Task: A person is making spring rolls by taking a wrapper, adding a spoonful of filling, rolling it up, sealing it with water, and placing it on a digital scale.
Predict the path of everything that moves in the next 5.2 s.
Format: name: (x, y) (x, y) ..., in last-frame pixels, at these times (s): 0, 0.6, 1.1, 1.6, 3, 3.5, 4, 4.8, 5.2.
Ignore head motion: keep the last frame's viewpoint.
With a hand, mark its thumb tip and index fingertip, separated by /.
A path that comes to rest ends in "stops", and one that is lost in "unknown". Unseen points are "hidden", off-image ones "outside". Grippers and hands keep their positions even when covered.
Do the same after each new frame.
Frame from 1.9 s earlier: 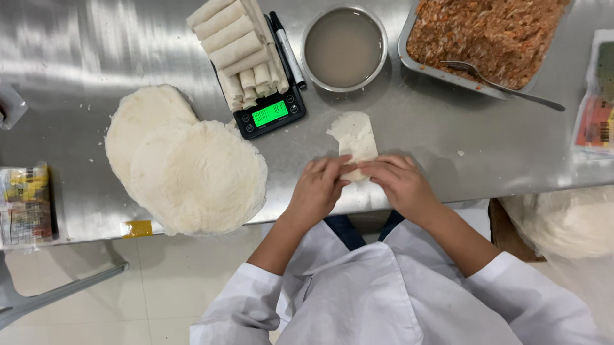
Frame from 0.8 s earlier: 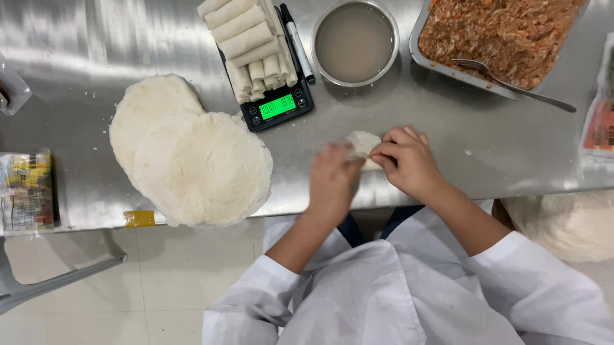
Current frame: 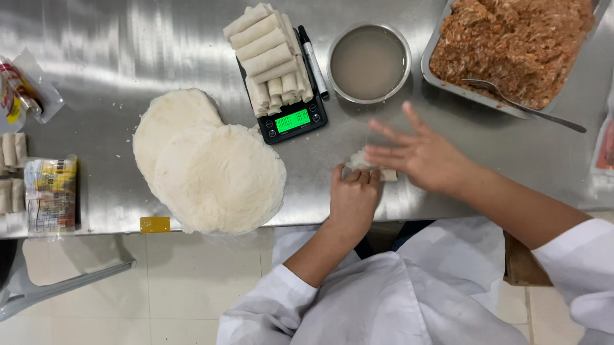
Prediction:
spring roll: (374, 169) (375, 169) (377, 167) (373, 164) (248, 16) (242, 29) stops
thin stack of round wrappers: (233, 178) (233, 178) (233, 178) (233, 178) (233, 178) (233, 178) (318, 175) (386, 171) (385, 167)
left hand: (369, 181)/(374, 173) (366, 179)/(375, 170) (374, 181)/(372, 172) (360, 163)/(359, 160) (226, 36)/(237, 25) (265, 117)/(243, 96) (349, 206)/(347, 193) (353, 205)/(354, 201) (363, 211)/(358, 198)
right hand: (405, 156)/(367, 153) (400, 157)/(369, 150) (418, 166)/(394, 151) (383, 157)/(382, 157) (384, 176)/(386, 157) (385, 174)/(384, 160) (381, 184)/(377, 170) (371, 206)/(370, 205) (371, 218)/(371, 210)

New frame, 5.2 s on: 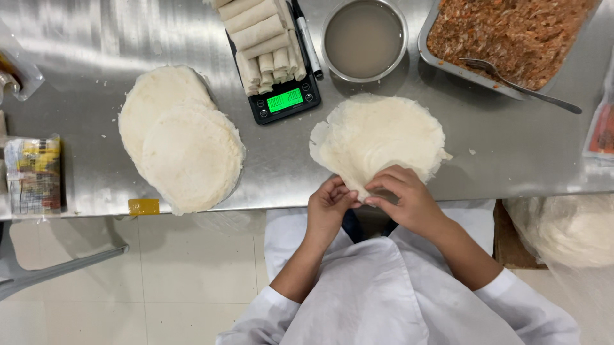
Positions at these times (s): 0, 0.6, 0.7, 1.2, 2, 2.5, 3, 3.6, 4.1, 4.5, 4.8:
thin stack of round wrappers: (379, 146) (375, 142) (375, 143) (370, 142) (370, 138) (371, 140) (388, 139) (400, 148) (396, 161) (383, 168) (364, 179)
left hand: (356, 192)/(352, 179) (360, 203)/(357, 189) (358, 199)/(359, 191) (347, 186)/(351, 185) (351, 188)/(351, 182) (350, 182)/(353, 190) (356, 193)/(359, 189) (355, 185)/(350, 167) (357, 175)/(353, 163) (354, 158)/(343, 160) (321, 150)/(325, 166)
right hand: (364, 198)/(364, 190) (374, 179)/(363, 178) (371, 183)/(362, 181) (368, 175)/(362, 173) (361, 176)/(363, 183) (356, 186)/(354, 176) (368, 167)/(359, 164) (375, 168)/(370, 165) (387, 167)/(378, 152) (387, 147)/(395, 147) (400, 148)/(396, 142)

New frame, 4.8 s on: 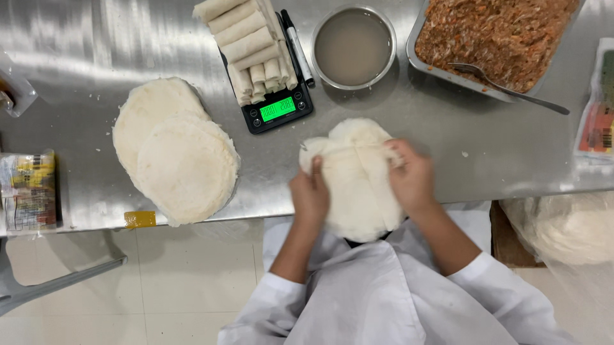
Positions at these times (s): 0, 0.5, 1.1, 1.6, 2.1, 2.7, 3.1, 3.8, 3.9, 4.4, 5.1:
thin stack of round wrappers: (357, 187) (224, 174) stops
spring roll wrapper: (363, 136) (392, 158) (366, 172) (374, 169) (374, 167) (372, 166) (372, 168) (373, 166) (373, 165) (373, 165) (374, 154)
metal fork: (508, 90) (508, 90) (508, 90) (502, 91) (508, 65) (462, 146) (407, 184) (517, 79) (507, 84) (431, 169) (514, 93)
left hand: (313, 159)/(318, 174) (247, 168)/(231, 159) (387, 164)/(387, 144) (400, 182)/(416, 159) (422, 233)/(414, 196) (376, 202)/(388, 217) (373, 194)/(382, 200) (373, 185)/(385, 200) (372, 187)/(379, 204) (374, 193)/(380, 199) (374, 185)/(370, 177)
right hand: (391, 153)/(387, 149) (442, 155)/(451, 146) (383, 217)/(377, 208) (515, 104)/(519, 92) (545, 87)/(511, 55) (474, 150)/(472, 144) (408, 183)/(410, 183) (560, 107)/(525, 89) (546, 98)/(517, 81) (448, 171)/(446, 174) (380, 180)/(379, 179)

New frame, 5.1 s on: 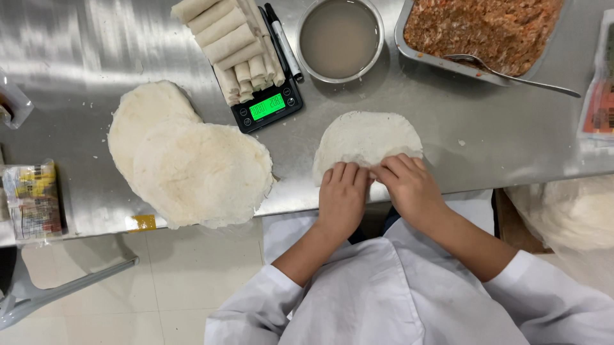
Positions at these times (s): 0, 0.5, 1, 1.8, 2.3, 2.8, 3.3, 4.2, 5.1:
spring roll wrapper: (368, 149) (367, 148) (368, 148) (367, 141) (363, 146) (362, 136) (361, 159) stops
left hand: (370, 180)/(366, 172) (350, 173)/(349, 162) (328, 184)/(332, 173) (360, 172)/(382, 171) (353, 174)/(360, 160) (358, 162)/(361, 157) (349, 171)/(350, 167) (361, 178)/(369, 163) (364, 165)/(368, 159)
right hand: (376, 175)/(375, 174) (388, 164)/(383, 161) (364, 170)/(348, 171) (390, 174)/(381, 166) (379, 170)/(369, 164) (376, 154)/(369, 150) (372, 166)/(374, 166) (407, 121)/(367, 97) (412, 139)/(375, 143)

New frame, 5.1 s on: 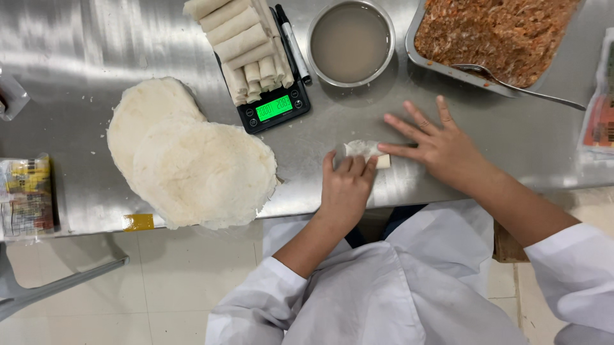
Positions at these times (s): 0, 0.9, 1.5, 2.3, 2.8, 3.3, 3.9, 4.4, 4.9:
thin stack of round wrappers: (219, 174) (219, 174) (219, 174) (199, 174) (322, 187) (366, 163) (374, 155) (372, 160) (375, 180)
spring roll wrapper: (367, 155) (368, 143) (356, 155) (222, 14) stops
left hand: (370, 167)/(374, 161) (356, 150)/(356, 140) (347, 165)/(353, 151) (254, 181)/(236, 170) (380, 216)/(378, 199) (338, 206)/(339, 201) (362, 200)/(355, 197) (340, 183)/(339, 179) (338, 183)/(332, 168)
right hand: (418, 142)/(381, 145) (381, 150)/(374, 137) (362, 163)/(356, 124) (276, 92)/(261, 75) (375, 172)/(374, 161) (391, 188)/(383, 176) (357, 187)/(355, 182) (362, 184)/(356, 176) (374, 180)/(364, 174)

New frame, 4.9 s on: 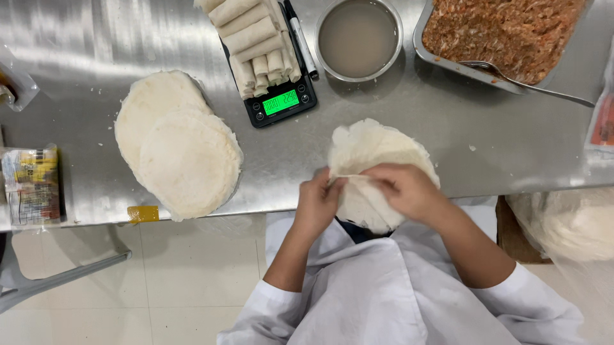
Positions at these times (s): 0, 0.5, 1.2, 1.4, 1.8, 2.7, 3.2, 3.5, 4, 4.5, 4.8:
thin stack of round wrappers: (381, 176) (331, 193) (229, 169) stops
spring roll wrapper: hidden (391, 152) (390, 151) (372, 157) (377, 157) (377, 151) stops
metal fork: (525, 86) (525, 86) (525, 86) (525, 86) (525, 86) (513, 74) (490, 68) (478, 111) (420, 184) (540, 84) (489, 67)
left hand: (344, 178)/(338, 164) (283, 164)/(289, 160) (357, 149)/(344, 129) (386, 145)/(387, 126) (379, 166)/(379, 149) (402, 168)/(385, 132) (403, 216)/(384, 178) (388, 210)/(393, 217) (386, 193)/(397, 205) (383, 187)/(398, 197) (385, 189)/(399, 197)
right hand: (380, 176)/(370, 170) (411, 134)/(412, 137) (410, 176)/(411, 163) (390, 227)/(375, 218) (426, 169)/(409, 157) (552, 82)/(528, 72) (506, 66)/(497, 67) (488, 116)/(493, 115) (429, 183)/(431, 178) (560, 83)/(554, 80) (523, 68)/(498, 67)

